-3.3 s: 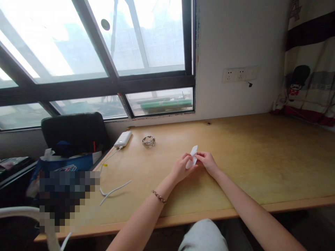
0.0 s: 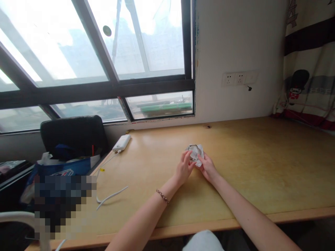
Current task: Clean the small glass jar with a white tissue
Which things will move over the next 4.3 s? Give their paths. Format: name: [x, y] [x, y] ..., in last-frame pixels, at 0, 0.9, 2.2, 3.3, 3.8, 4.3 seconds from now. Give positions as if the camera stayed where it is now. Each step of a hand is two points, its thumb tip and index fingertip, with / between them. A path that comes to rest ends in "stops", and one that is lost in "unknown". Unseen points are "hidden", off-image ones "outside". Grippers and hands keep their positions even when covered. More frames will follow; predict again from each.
white tissue: [199, 155] [197, 156] [196, 160] [199, 162] [200, 158] [199, 164]
small glass jar: [194, 153] [186, 152] [190, 157] [193, 160] stops
left hand: [195, 162]/[192, 152] [191, 158]/[186, 156] [197, 164]/[191, 157] [200, 169]/[194, 160] stops
right hand: [199, 155]/[197, 149] [200, 154]/[198, 149] [197, 157]/[196, 155] [200, 156]/[199, 158] stops

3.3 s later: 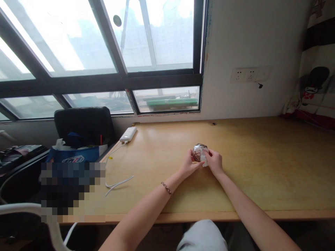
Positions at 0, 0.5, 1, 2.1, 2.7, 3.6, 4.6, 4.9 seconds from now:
white tissue: [203, 157] [205, 152] [203, 158] [205, 154] [203, 157] [202, 157] [194, 157] [193, 156]
small glass jar: [199, 153] [199, 154] [199, 153] [200, 154] [199, 152] [198, 152] [193, 151] [192, 150]
left hand: [204, 163]/[199, 154] [204, 163]/[199, 156] [203, 161]/[197, 156] [203, 163]/[200, 153] [201, 160]/[199, 152] [201, 160]/[196, 148] [192, 151]/[194, 148] [189, 148]/[194, 147]
right hand: [205, 151]/[203, 153] [206, 151]/[204, 149] [206, 151]/[204, 151] [208, 152]/[205, 147] [206, 151]/[205, 155] [202, 152]/[202, 157] [196, 157]/[193, 158] [194, 160]/[191, 155]

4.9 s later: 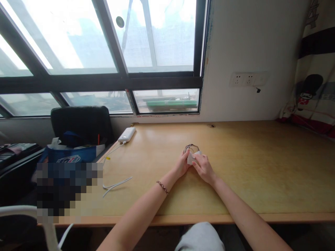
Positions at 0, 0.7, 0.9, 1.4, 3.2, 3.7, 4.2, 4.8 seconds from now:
white tissue: [192, 158] [192, 153] [193, 153] [194, 159] [194, 164] [196, 155] [197, 161] [195, 156]
small glass jar: [191, 152] [191, 157] [192, 156] [194, 157] [197, 159] [202, 154] [204, 159] [200, 153]
left hand: [188, 150]/[193, 149] [187, 149]/[197, 155] [188, 149]/[197, 157] [189, 149]/[197, 154] [190, 151]/[199, 155] [197, 159]/[198, 155] [194, 156]/[199, 157] [193, 154]/[198, 153]
right hand: [193, 162]/[190, 157] [194, 160]/[192, 154] [191, 163]/[188, 155] [195, 159]/[192, 161] [202, 151]/[196, 152] [209, 149]/[202, 149] [206, 150]/[206, 155] [208, 149]/[198, 149]

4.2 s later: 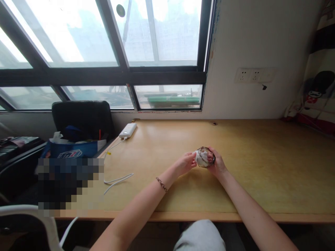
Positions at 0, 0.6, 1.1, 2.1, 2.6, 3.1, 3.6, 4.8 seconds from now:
white tissue: [199, 158] [197, 154] [202, 155] [197, 152] [200, 155] [198, 158] [200, 157] [196, 149]
small glass jar: [206, 157] [202, 151] [204, 150] [207, 152] [207, 152] [205, 157] [208, 160] [200, 159]
left hand: [197, 153]/[201, 155] [196, 151]/[200, 151] [206, 167]/[207, 152] [198, 156]/[198, 151] [202, 164]/[204, 155] [197, 155]/[199, 158] [200, 157]/[203, 156] [194, 150]/[198, 149]
right hand: [209, 148]/[208, 153] [210, 146]/[200, 147] [214, 146]/[202, 147] [217, 144]/[207, 146] [217, 145]/[207, 146] [210, 147]/[204, 151] [211, 146]/[202, 151] [208, 148]/[206, 150]

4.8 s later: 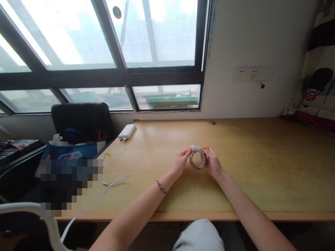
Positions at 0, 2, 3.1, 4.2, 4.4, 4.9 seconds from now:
white tissue: [194, 149] [206, 154] [194, 150] [201, 153] stops
small glass jar: [198, 159] [200, 155] [200, 159] [208, 153] stops
left hand: [192, 150]/[197, 149] [206, 167]/[214, 158] [194, 153]/[197, 152] [203, 164]/[208, 156] stops
right hand: [206, 148]/[204, 149] [206, 151]/[206, 149] [205, 152]/[207, 153] [214, 150]/[216, 151] stops

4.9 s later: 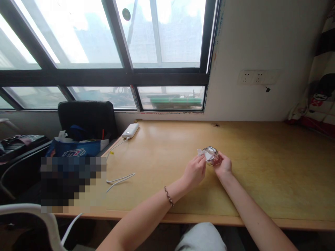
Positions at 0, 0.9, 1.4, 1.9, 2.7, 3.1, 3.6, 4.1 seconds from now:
white tissue: [205, 154] [205, 154] [204, 151] [206, 152] [211, 154] [201, 160] [203, 162] [195, 155]
small glass jar: [211, 155] [210, 155] [208, 160] [209, 161] [214, 152] [208, 156] [205, 162] [199, 153]
left hand: [206, 164]/[211, 160] [205, 164]/[211, 158] [204, 161]/[209, 153] [205, 164]/[213, 157] [206, 168]/[215, 161] [201, 160]/[204, 159] [208, 163]/[210, 160] [205, 162]/[201, 149]
right hand: [217, 153]/[219, 153] [216, 152]/[216, 152] [210, 153]/[211, 154] [211, 153]/[213, 153] [222, 150]/[223, 150] [217, 150]/[218, 150] [207, 163]/[208, 162] [204, 158]/[203, 157]

